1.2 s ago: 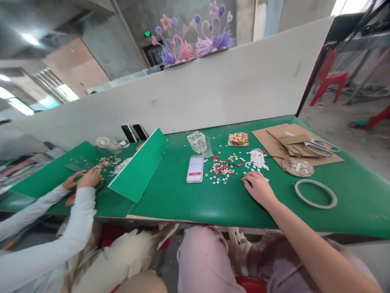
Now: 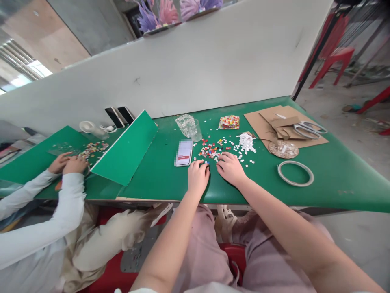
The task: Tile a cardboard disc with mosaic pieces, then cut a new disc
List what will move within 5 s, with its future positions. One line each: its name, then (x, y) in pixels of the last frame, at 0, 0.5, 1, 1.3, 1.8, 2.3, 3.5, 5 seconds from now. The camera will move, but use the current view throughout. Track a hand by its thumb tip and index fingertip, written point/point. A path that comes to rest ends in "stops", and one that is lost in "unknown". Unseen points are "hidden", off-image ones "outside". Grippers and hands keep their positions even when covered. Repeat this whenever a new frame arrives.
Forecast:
left hand: (207, 167)/(209, 164) (207, 156)/(209, 156) (217, 156)/(220, 153) (213, 155)/(213, 154) (218, 155)/(219, 150) (226, 152)/(228, 147) (214, 141)/(216, 142) (221, 148)/(224, 144)
right hand: (218, 165)/(216, 165) (217, 166)/(213, 162) (222, 166)/(219, 164) (229, 160)/(227, 163) (231, 164)/(230, 158) (231, 159)/(229, 151) (221, 137)/(217, 137) (230, 141)/(227, 143)

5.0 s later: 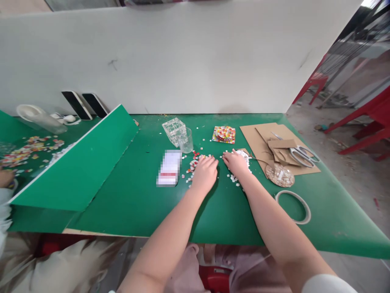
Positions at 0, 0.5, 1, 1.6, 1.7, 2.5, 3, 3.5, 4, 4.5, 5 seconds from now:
grey-handled scissors: (300, 155) (300, 155) (300, 155) (300, 155) (300, 155) (300, 155) (300, 155) (300, 155) (300, 155) (310, 154) (320, 154)
small brown cardboard square: (282, 145) (282, 145) (282, 145) (282, 145) (282, 145) (282, 145) (282, 145) (282, 145) (282, 145) (282, 145) (284, 154)
left hand: (216, 168)/(220, 163) (225, 183)/(219, 171) (211, 185)/(210, 171) (200, 171)/(195, 162) (198, 170)/(194, 162) (197, 174)/(194, 166) (206, 161)/(202, 157) (212, 156)/(207, 151) (220, 168)/(218, 158) (223, 176)/(220, 164) (225, 167)/(224, 156)
right hand: (225, 158)/(222, 159) (224, 160)/(221, 157) (210, 147)/(211, 142) (219, 152)/(217, 150) (211, 152)/(209, 152) (223, 160)/(218, 159) (238, 191)/(231, 187) (250, 199)/(246, 199) (310, 164)/(309, 158) unknown

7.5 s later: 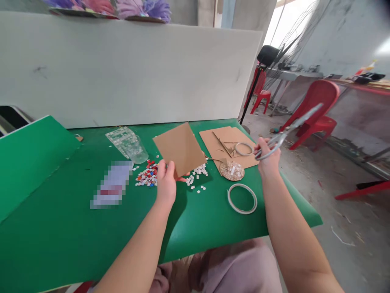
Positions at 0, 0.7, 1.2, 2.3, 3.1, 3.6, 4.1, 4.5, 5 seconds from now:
grey-handled scissors: (282, 137) (285, 139) (278, 135) (278, 139) (273, 140) (266, 139) (261, 138) (255, 140) (243, 152)
small brown cardboard square: (179, 149) (183, 154) (183, 154) (151, 149) outside (37, 191) (59, 186) (118, 168) (168, 164)
left hand: (177, 162)/(176, 161) (171, 162)/(173, 163) (173, 162)/(175, 163) (139, 162)/(143, 162) (62, 192)/(57, 200) (94, 175)/(101, 185) (106, 175)/(109, 183) (130, 170)/(134, 176) (151, 170)/(156, 173)
right hand: (260, 139)/(262, 144) (262, 141)/(272, 137) (265, 138)/(265, 140) (266, 137)/(259, 149) (260, 139)/(256, 145) unknown

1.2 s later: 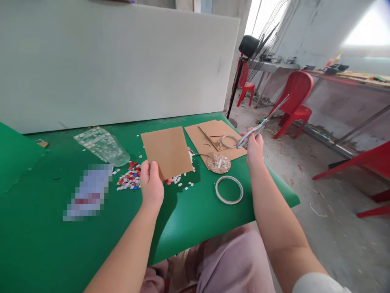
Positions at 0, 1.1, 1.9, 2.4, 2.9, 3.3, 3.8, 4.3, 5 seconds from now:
grey-handled scissors: (260, 125) (260, 129) (256, 131) (250, 130) (245, 129) (240, 132) (229, 145) (229, 149) (229, 149)
small brown cardboard square: (167, 152) (131, 150) outside outside (8, 204) (90, 174) (152, 164) (156, 162) (126, 166)
thin white tape roll: (229, 190) (229, 190) (229, 190) (229, 190) (229, 190) (229, 190) (229, 190) (228, 192) (139, 214)
left hand: (156, 161)/(159, 162) (118, 165)/(122, 164) (14, 211)/(6, 220) (59, 185)/(69, 196) (76, 184)/(80, 193) (106, 175)/(111, 181) (132, 172)/(138, 174) (140, 170)/(145, 174) (114, 178)/(121, 181)
right hand: (249, 129)/(250, 131) (250, 128)/(245, 140) (245, 130)/(241, 137) unknown

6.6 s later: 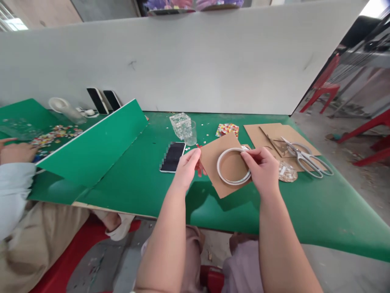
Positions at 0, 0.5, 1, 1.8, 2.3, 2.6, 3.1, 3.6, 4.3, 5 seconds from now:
small brown cardboard square: (224, 164) (227, 164) (216, 140) (218, 151) (221, 153) (217, 145) stops
thin white tape roll: (234, 166) (247, 157) (276, 152) (226, 161) (226, 159) (222, 154) stops
left hand: (200, 150)/(204, 160) (202, 151)/(202, 163) (208, 162)/(217, 163) (210, 161)/(207, 143) (216, 156)/(202, 137) (210, 153)/(192, 135) (205, 150)/(193, 136) (206, 150)/(193, 137) stops
right hand: (242, 153)/(244, 155) (260, 146)/(260, 150) (271, 145)/(266, 150) (240, 149)/(243, 156) (240, 149)/(238, 148) (234, 165)/(235, 140) (228, 169)/(235, 138) (229, 168)/(236, 137) (229, 168)/(240, 136) (229, 168)/(239, 137)

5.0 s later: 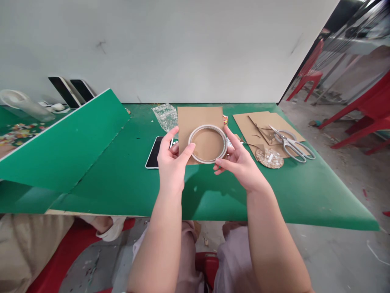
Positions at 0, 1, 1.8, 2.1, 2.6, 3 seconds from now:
small brown cardboard square: (201, 135) (202, 131) (202, 158) (202, 184) (202, 190) (202, 191)
thin white tape roll: (207, 144) (208, 144) (206, 166) (207, 189) (209, 196) (209, 197)
left hand: (194, 144)/(177, 128) (194, 143)/(181, 130) (195, 167)/(181, 153) (199, 193)/(180, 172) (205, 202)/(199, 184) (201, 199)/(194, 182)
right hand: (217, 161)/(227, 126) (222, 145)/(216, 147) (220, 167)/(216, 171) (220, 188)/(219, 178) (221, 195)/(220, 187) (217, 207)/(218, 184)

